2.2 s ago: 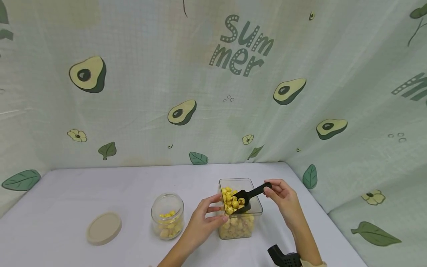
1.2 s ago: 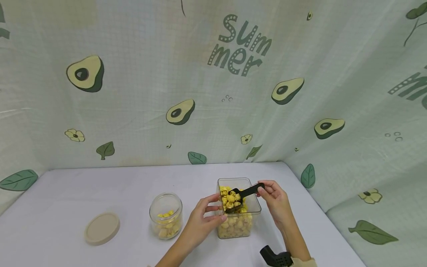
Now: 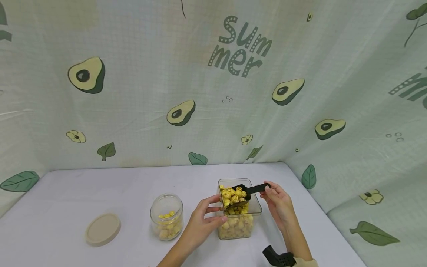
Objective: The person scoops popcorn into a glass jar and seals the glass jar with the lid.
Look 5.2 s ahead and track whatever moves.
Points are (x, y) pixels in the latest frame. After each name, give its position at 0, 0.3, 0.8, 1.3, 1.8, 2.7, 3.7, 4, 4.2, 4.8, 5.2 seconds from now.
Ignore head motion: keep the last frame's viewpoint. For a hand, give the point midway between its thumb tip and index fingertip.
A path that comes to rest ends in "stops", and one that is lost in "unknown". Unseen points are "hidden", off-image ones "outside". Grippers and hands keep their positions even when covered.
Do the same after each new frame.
black plastic scoop: (246, 192) (248, 191) (250, 188) (252, 184) (251, 183) (244, 182) (229, 184) (219, 187) (214, 189) (205, 186) (200, 184)
left hand: (225, 208) (225, 208) (225, 208) (225, 208) (225, 208) (198, 193) (159, 198) (157, 205) (157, 209) stops
right hand: (267, 187) (269, 187) (273, 185) (277, 182) (276, 180) (271, 179) (256, 183) (246, 186) (241, 187) (231, 184) (225, 180)

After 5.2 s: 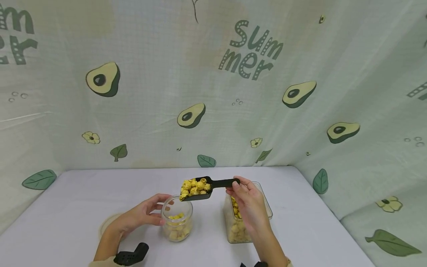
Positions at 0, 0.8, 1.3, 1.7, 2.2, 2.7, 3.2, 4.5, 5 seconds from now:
black plastic scoop: (210, 186) (206, 188) (205, 192) (204, 192) (204, 193) (209, 191) (226, 183) (264, 176) (266, 182)
left hand: (169, 212) (169, 211) (168, 211) (168, 211) (168, 212) (168, 211) (167, 207) (199, 193) (222, 208)
right hand: (235, 183) (230, 182) (225, 185) (224, 186) (220, 189) (228, 186) (251, 177) (287, 170) (282, 171)

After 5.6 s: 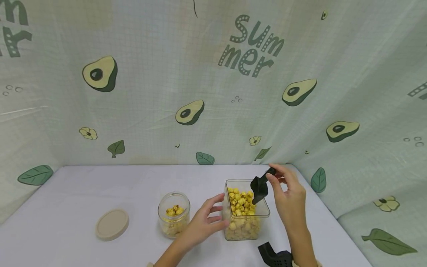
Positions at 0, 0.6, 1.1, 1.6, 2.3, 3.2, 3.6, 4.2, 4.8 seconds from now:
black plastic scoop: (262, 184) (255, 188) (254, 191) (252, 194) (254, 192) (253, 195) (252, 194) (254, 192) (249, 190)
right hand: (272, 172) (257, 180) (256, 182) (254, 184) (265, 179) (265, 183) (264, 183) (270, 181) (264, 182)

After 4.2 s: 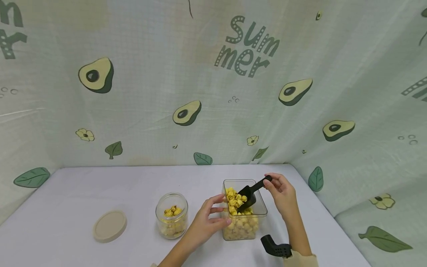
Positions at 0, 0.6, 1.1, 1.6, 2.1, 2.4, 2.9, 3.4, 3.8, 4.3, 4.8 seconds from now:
right hand: (267, 180) (261, 181) (260, 185) (262, 182) (261, 181) (265, 181) (267, 181) (269, 181) (270, 181) (271, 181) (268, 185)

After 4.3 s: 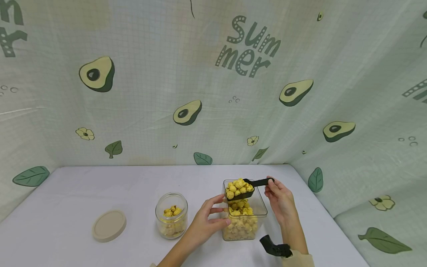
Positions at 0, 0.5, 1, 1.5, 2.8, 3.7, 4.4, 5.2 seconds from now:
black plastic scoop: (250, 185) (248, 191) (251, 189) (251, 187) (251, 188) (255, 186) (261, 184) (255, 179)
right hand: (271, 181) (268, 186) (272, 186) (273, 186) (273, 188) (278, 186) (284, 185) (280, 179)

